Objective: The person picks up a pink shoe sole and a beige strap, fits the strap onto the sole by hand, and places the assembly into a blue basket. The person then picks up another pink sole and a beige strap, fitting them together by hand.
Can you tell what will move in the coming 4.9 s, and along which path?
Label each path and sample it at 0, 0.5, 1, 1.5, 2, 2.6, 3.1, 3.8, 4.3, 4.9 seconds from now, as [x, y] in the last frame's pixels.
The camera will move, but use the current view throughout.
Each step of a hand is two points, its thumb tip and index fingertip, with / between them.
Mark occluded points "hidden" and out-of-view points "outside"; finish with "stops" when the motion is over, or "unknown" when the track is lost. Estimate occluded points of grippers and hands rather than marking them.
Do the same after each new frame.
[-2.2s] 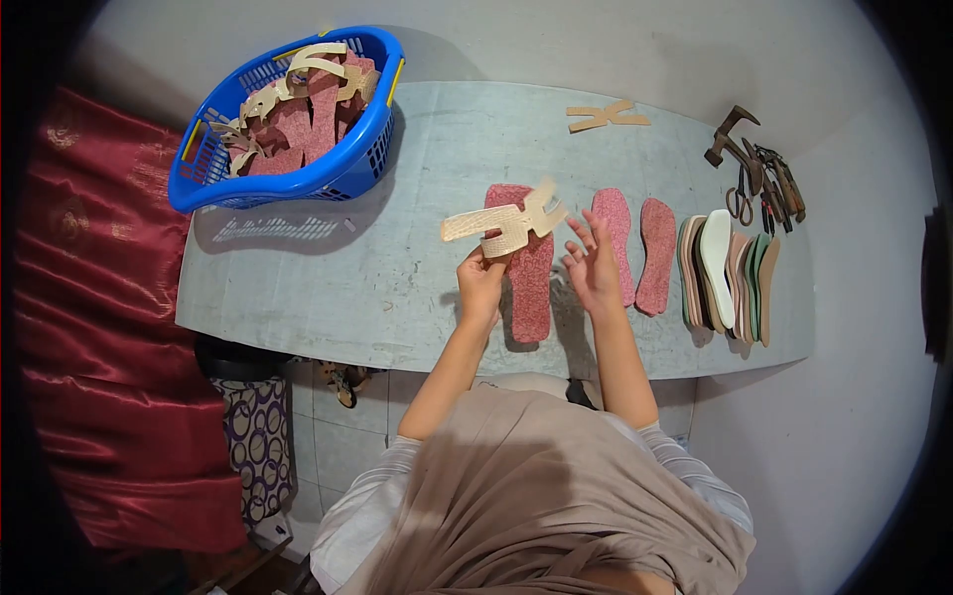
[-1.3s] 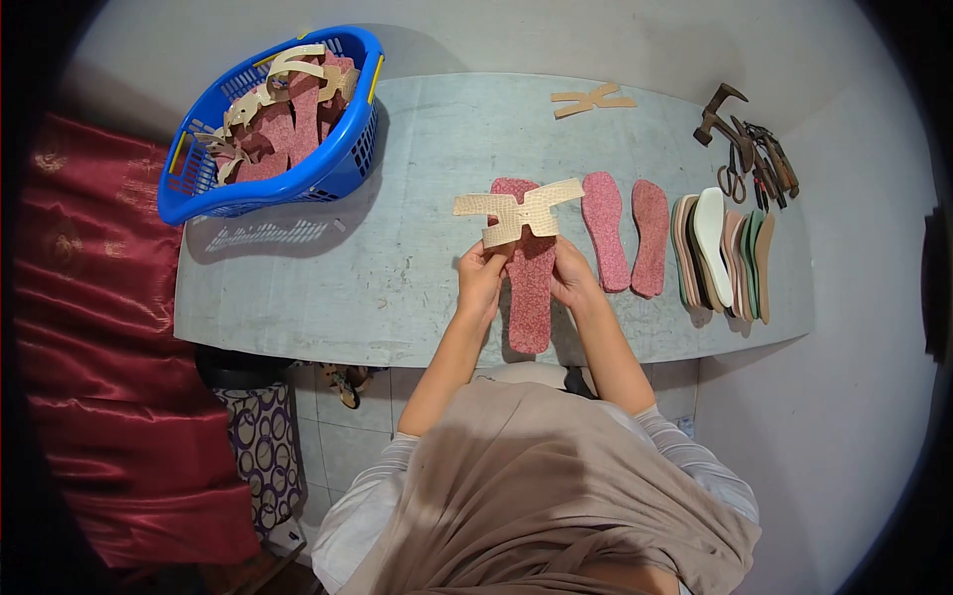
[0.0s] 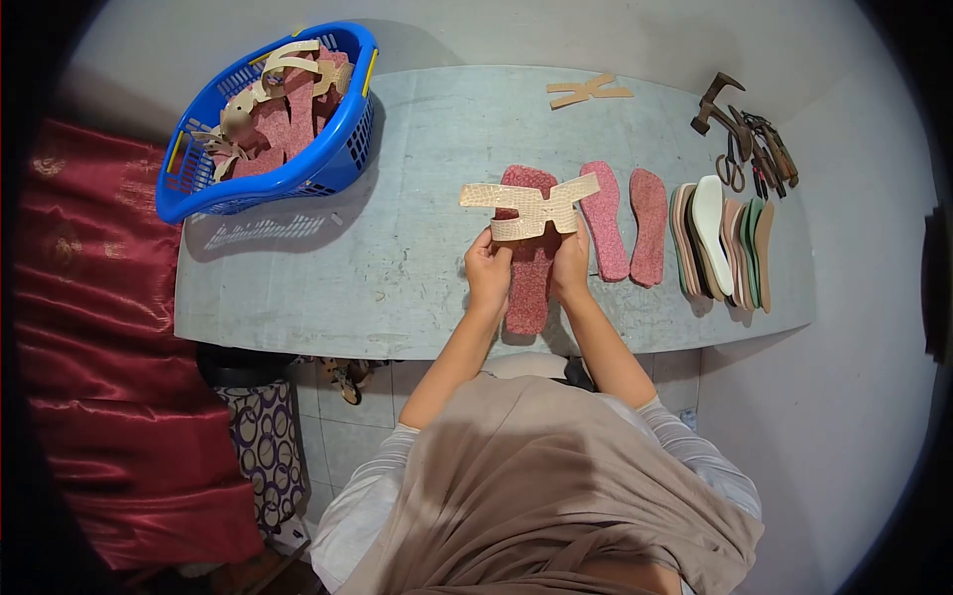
cream H-shaped strap: [545, 210] [532, 215] [546, 200] [530, 208] [539, 204] [518, 215] [506, 216] [519, 223] [505, 212] [530, 230]
left hand: [516, 236]/[513, 220] [508, 235]/[507, 222] [494, 239]/[488, 208] [467, 203]/[468, 197] [491, 233]/[502, 204] [495, 222]/[491, 210] [488, 222]/[493, 211] [503, 224]/[504, 213] [490, 221]/[489, 209] [508, 233]/[505, 220]
right hand: [564, 212]/[550, 202] [555, 219]/[540, 212] [547, 217]/[542, 212] [534, 226]/[528, 220] [542, 218]/[534, 215] [520, 226]/[516, 215] [572, 202]/[555, 189] [544, 209]/[526, 205] [538, 233]/[522, 210] [530, 229]/[528, 216]

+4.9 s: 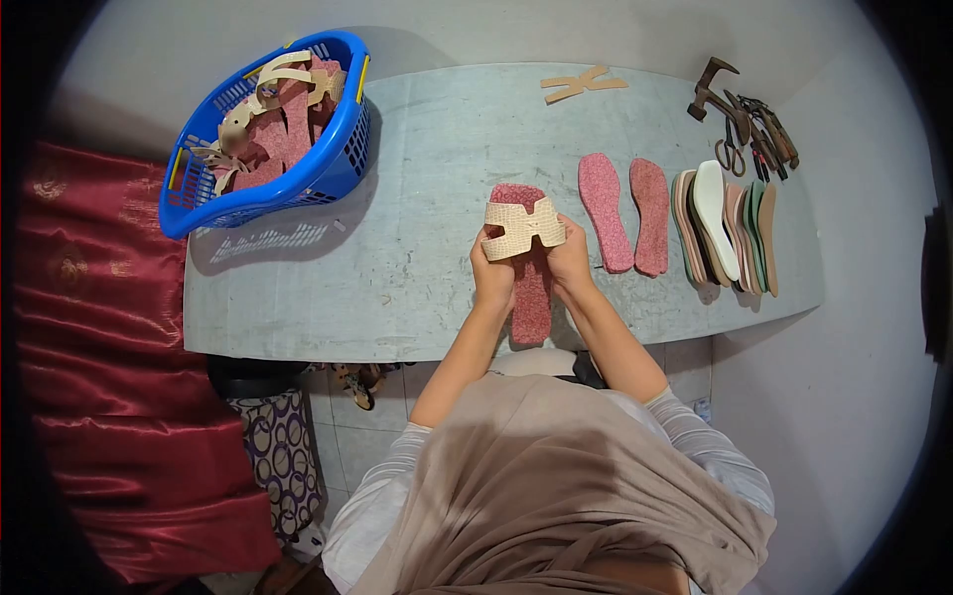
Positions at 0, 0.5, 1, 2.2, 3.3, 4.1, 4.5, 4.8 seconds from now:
left hand: [509, 229]/[505, 217] [507, 231]/[500, 216] [504, 231]/[503, 218] [494, 225]/[495, 215] [487, 220]/[509, 217] [495, 233]/[498, 208] [513, 230]/[496, 206] [492, 220]/[488, 203]
right hand: [531, 224]/[528, 212] [536, 220]/[531, 204] [553, 221]/[542, 210] [535, 237]/[529, 223] [543, 231]/[544, 222] [543, 230]/[543, 219] [535, 232]/[537, 217] [542, 243]/[530, 220]

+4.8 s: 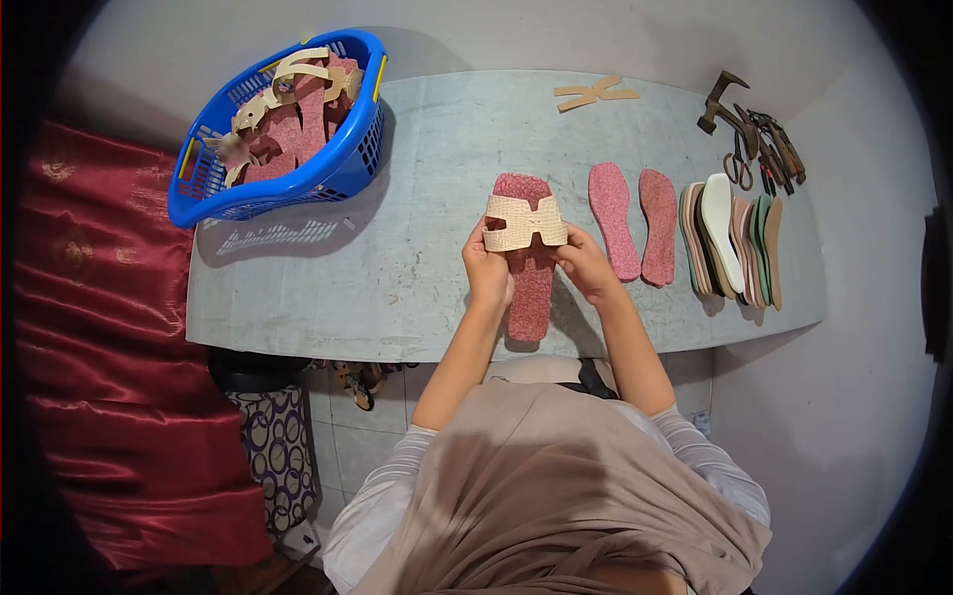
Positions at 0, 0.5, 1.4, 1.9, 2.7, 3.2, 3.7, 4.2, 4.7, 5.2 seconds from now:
dark pink speckled sole: [530, 260] [534, 277] [535, 267] [537, 269] [555, 272] [551, 269] [548, 257] [555, 253] [550, 257] [550, 259]
cream H-shaped strap: [533, 222] [519, 229] [532, 224] [539, 227] [544, 227] [549, 232] [558, 202] [564, 199] [564, 210] [562, 209]
left hand: [504, 223]/[500, 207] [514, 232]/[520, 220] [512, 225]/[509, 209] [518, 238]/[505, 215] [526, 239]/[512, 220] [532, 236]/[512, 215] [533, 228]/[528, 215] [543, 221]/[535, 203] [535, 212]/[535, 199] [536, 213]/[538, 203]
right hand: [552, 248]/[540, 225] [554, 236]/[545, 215] [555, 254]/[543, 218] [537, 229]/[535, 212] [557, 242]/[550, 228] [552, 246]/[551, 232] [556, 226]/[553, 215] [561, 216]/[558, 205] stops

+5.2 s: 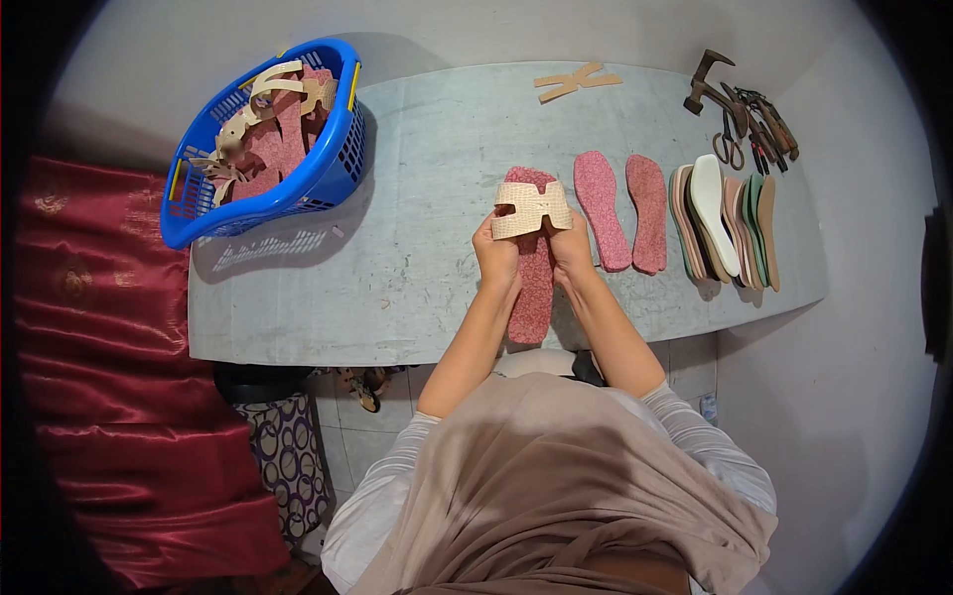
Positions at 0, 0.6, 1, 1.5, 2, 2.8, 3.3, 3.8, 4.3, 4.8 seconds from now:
dark pink speckled sole: [533, 256] [526, 256] [524, 256] [520, 256] [523, 258] [539, 257] [535, 236] [486, 224] [321, 164] [255, 164]
cream H-shaped strap: [542, 204] [511, 198] [511, 201] [507, 204] [519, 206] [543, 209] [548, 183] [463, 159] [279, 105] [215, 177]
left hand: [516, 210]/[517, 200] [490, 212]/[492, 205] [489, 212]/[492, 204] [485, 211]/[486, 203] [499, 214]/[495, 202] [521, 222]/[516, 206] [525, 223]/[516, 205] [470, 224]/[474, 212] [338, 291]/[346, 280] [305, 383]/[310, 377]
right hand: [537, 209]/[533, 201] [535, 217]/[537, 196] [533, 219]/[540, 206] [522, 227]/[526, 207] [523, 226]/[524, 212] [539, 220]/[545, 194] [542, 204]/[551, 177] [502, 229]/[493, 217] [329, 163]/[331, 152] [252, 158]/[257, 143]

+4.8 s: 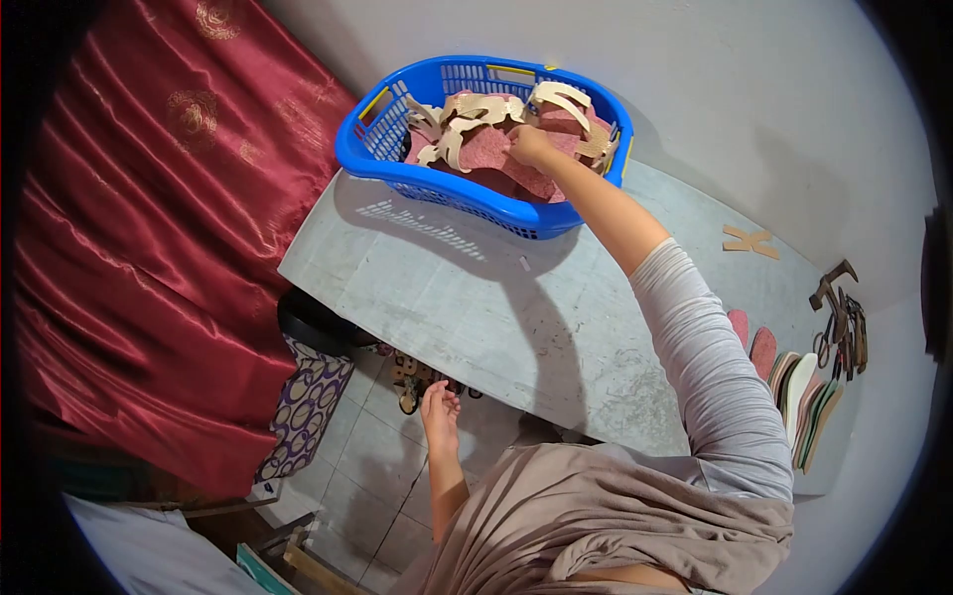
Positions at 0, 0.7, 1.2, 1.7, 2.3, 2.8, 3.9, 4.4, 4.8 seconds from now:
bright pink sole: [737, 330] [737, 330] [730, 357] stops
dusty pink speckled sole: [761, 361] [761, 361] [761, 361] [761, 361] [761, 361] [761, 361] [756, 376] [761, 370] [730, 373]
tan H-shaped strap: [750, 241] [750, 241] [750, 241] [750, 241] [752, 242] [753, 242] [701, 370] [688, 377] [720, 348]
left hand: [439, 387]/[445, 384] [483, 361]/[484, 361] [655, 361]/[651, 366] [668, 381]/[668, 385] [647, 381]/[649, 384] [650, 381]/[652, 384] [711, 361]/[713, 358] [697, 372]/[693, 365] [726, 357]/[726, 346]
right hand: [502, 152]/[510, 139] [563, 169]/[562, 154] [722, 380]/[744, 373] [741, 325]/[749, 311] [735, 261]/[732, 247] [739, 252]/[738, 246] [746, 388]/[770, 384] [755, 381]/[777, 371] [738, 386]/[742, 361]

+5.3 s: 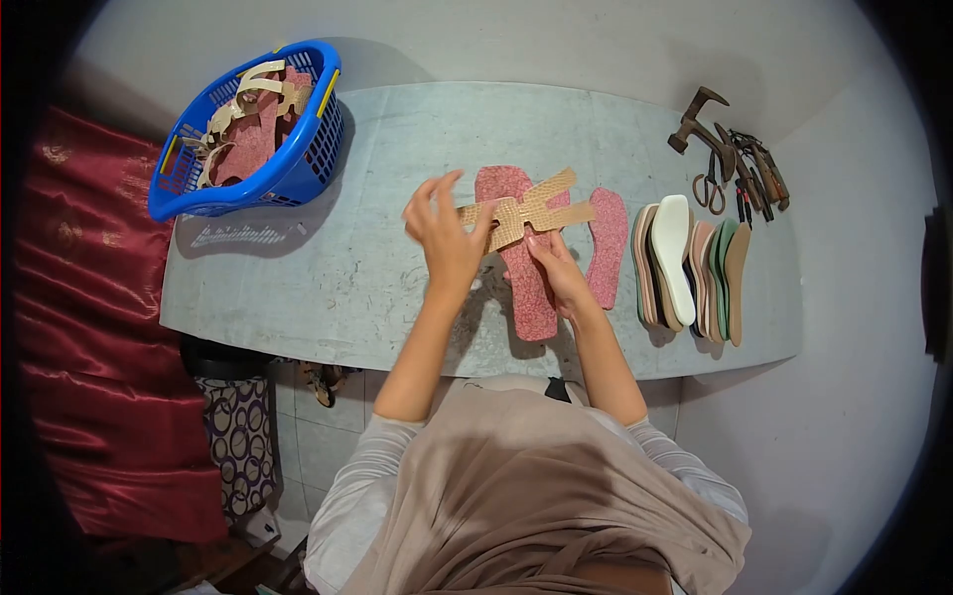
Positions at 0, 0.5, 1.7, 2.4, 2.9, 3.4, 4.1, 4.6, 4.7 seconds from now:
tan H-shaped strap: [520, 214] [532, 220] [546, 213] [536, 219] [493, 224] [503, 224] [527, 231] [527, 221] [538, 217]
left hand: [493, 206]/[461, 175] [463, 243]/[465, 233] [500, 247]/[507, 232] [504, 245]/[505, 236] [484, 243]/[483, 235] [491, 246]/[494, 236] [504, 253]/[502, 240] [503, 254]/[498, 231] [499, 259]/[494, 230]
right hand: [529, 241]/[530, 219] [556, 224]/[524, 232] [542, 227]/[528, 224] [532, 236]/[522, 231] [589, 219]/[577, 219] [558, 225]/[541, 221] [525, 247]/[527, 230] [533, 241]/[529, 231] [543, 236]/[537, 229]

